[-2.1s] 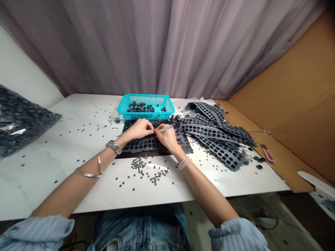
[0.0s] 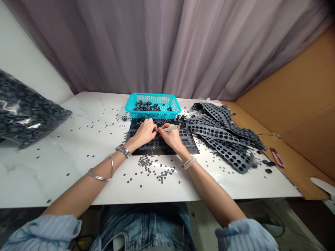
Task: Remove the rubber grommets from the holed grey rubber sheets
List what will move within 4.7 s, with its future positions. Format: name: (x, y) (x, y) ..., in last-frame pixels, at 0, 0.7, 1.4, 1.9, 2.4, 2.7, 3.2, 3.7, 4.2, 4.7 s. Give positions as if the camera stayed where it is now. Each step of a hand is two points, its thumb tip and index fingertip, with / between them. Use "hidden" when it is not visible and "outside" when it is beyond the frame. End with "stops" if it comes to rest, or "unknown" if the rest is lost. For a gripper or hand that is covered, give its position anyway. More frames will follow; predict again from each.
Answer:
white pen-shaped craft knife: (171, 128) (179, 125) (173, 127) (169, 128) (168, 128) (176, 125) (178, 126) (169, 123) (164, 127) (164, 125)
left hand: (156, 131)/(158, 133) (152, 118)/(153, 118) (151, 120)/(152, 121) (152, 130)/(154, 129) (153, 126)/(153, 127) (150, 119)/(150, 118) (150, 117)/(151, 115) (146, 118)/(148, 120) (149, 131)/(151, 130) (146, 117)/(144, 118)
right hand: (160, 128)/(161, 132) (166, 122)/(166, 127) (159, 126)/(160, 130) (157, 128)/(158, 132) (156, 127)/(158, 132) (162, 122)/(163, 127) (163, 122)/(164, 127) (156, 123)/(157, 127) (153, 127)/(154, 131) (154, 126)/(154, 130)

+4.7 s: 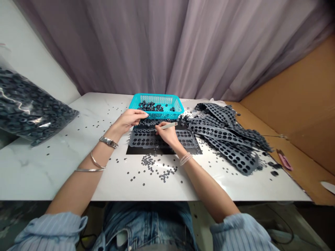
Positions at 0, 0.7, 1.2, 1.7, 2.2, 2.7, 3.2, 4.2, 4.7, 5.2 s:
white pen-shaped craft knife: (167, 125) (175, 124) (171, 125) (164, 128) (163, 128) (173, 125) (171, 126) (159, 128) (165, 125) (167, 125)
handful of small black rubber grommets: hidden (144, 120) (143, 124) (140, 122) (136, 120) (133, 119) (137, 116) hidden hidden (135, 119)
left hand: (149, 117)/(148, 118) (146, 116)/(150, 111) (149, 120)/(154, 117) (148, 130)/(150, 129) (147, 127)/(148, 128) (141, 110)/(140, 108) (139, 116)/(140, 108) (144, 131)/(148, 131) (143, 116)/(142, 116) (140, 110)/(141, 109)
right hand: (156, 125)/(157, 130) (160, 121)/(161, 126) (157, 124)/(158, 128) (154, 127)/(154, 132) (153, 127)/(154, 132) (159, 122)/(160, 126) (157, 123)/(158, 127) (150, 128)/(150, 132) (152, 124)/(152, 129) (154, 122)/(155, 127)

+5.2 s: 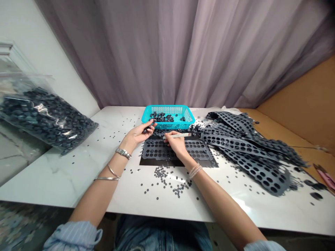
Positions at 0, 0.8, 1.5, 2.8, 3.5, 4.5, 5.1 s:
white pen-shaped craft knife: (178, 135) (170, 135) (164, 137) (165, 137) (167, 135) (185, 130) (205, 120)
handful of small black rubber grommets: (147, 130) hidden hidden hidden (129, 132) hidden hidden
left hand: (152, 121)/(153, 121) (153, 134)/(153, 135) (152, 141)/(154, 143) (151, 135)/(149, 136) (141, 123)/(137, 124) (171, 104)/(166, 103) (156, 125)/(153, 126)
right hand: (166, 133)/(167, 138) (159, 135)/(160, 138) (157, 139)/(157, 142) (154, 137)/(155, 141) (155, 135)/(156, 139) (175, 123)/(175, 126) (204, 108)/(193, 110)

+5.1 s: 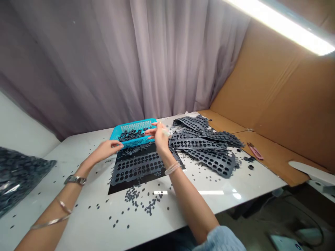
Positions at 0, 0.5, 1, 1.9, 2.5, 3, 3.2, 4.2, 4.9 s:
white pen-shaped craft knife: (164, 130) (165, 160) (196, 143) (222, 129) (212, 88) (172, 138) (168, 147) (177, 166) (173, 176)
grey rubber sheet with empty holes: (142, 167) (137, 168) (163, 140) (196, 144) stops
grey rubber sheet filled with grommets: hidden hidden (231, 138) (229, 140) (203, 102) (145, 140) (140, 145) (118, 167) (118, 168)
right hand: (160, 120)/(153, 124) (166, 156)/(164, 156) (199, 138)/(194, 139) (223, 130)/(222, 130) (209, 84)/(212, 85) (172, 131)/(169, 130) (167, 142)/(164, 146) (161, 161)/(156, 156) (159, 169)/(155, 168)

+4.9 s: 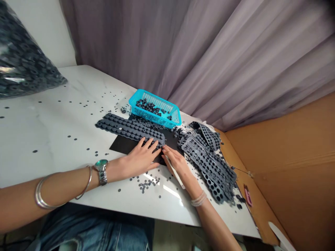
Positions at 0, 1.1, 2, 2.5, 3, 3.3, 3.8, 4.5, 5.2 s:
white pen-shaped craft knife: (174, 172) (180, 165) (174, 178) (179, 170) (174, 171) (184, 165) (175, 175) (183, 160) (171, 163)
left hand: (159, 163)/(161, 148) (160, 166)/(162, 151) (161, 173)/(162, 155) (161, 173)/(161, 156) (161, 173)/(161, 156) (162, 173)/(162, 155) (160, 172)/(157, 153) stops
right hand: (164, 156)/(160, 153) (171, 152)/(168, 149) (165, 161)/(161, 157) (167, 156)/(164, 153) (168, 153)/(164, 151) (174, 151)/(172, 148) (162, 159)/(158, 156) (177, 148)/(174, 145) (160, 152)/(157, 150)

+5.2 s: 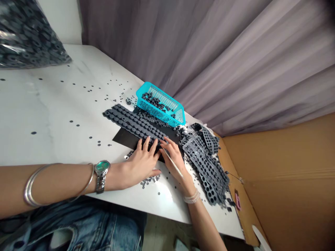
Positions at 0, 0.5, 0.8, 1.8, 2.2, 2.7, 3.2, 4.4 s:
white pen-shaped craft knife: (173, 162) (168, 166) (173, 156) (174, 171) (169, 175) (185, 162) (171, 163) (171, 167)
left hand: (160, 169)/(159, 149) (161, 169)/(159, 149) (160, 169)/(160, 149) (152, 158)/(157, 148) (151, 158)/(155, 149) (150, 159)/(156, 148) (151, 160)/(155, 149) (150, 163)/(152, 150)
right hand: (163, 150)/(159, 147) (161, 148)/(156, 145) (174, 144)/(169, 142) (162, 154)/(159, 151) (160, 154)/(157, 152) (177, 147)/(175, 145) (159, 147)/(157, 145) (158, 152)/(155, 149)

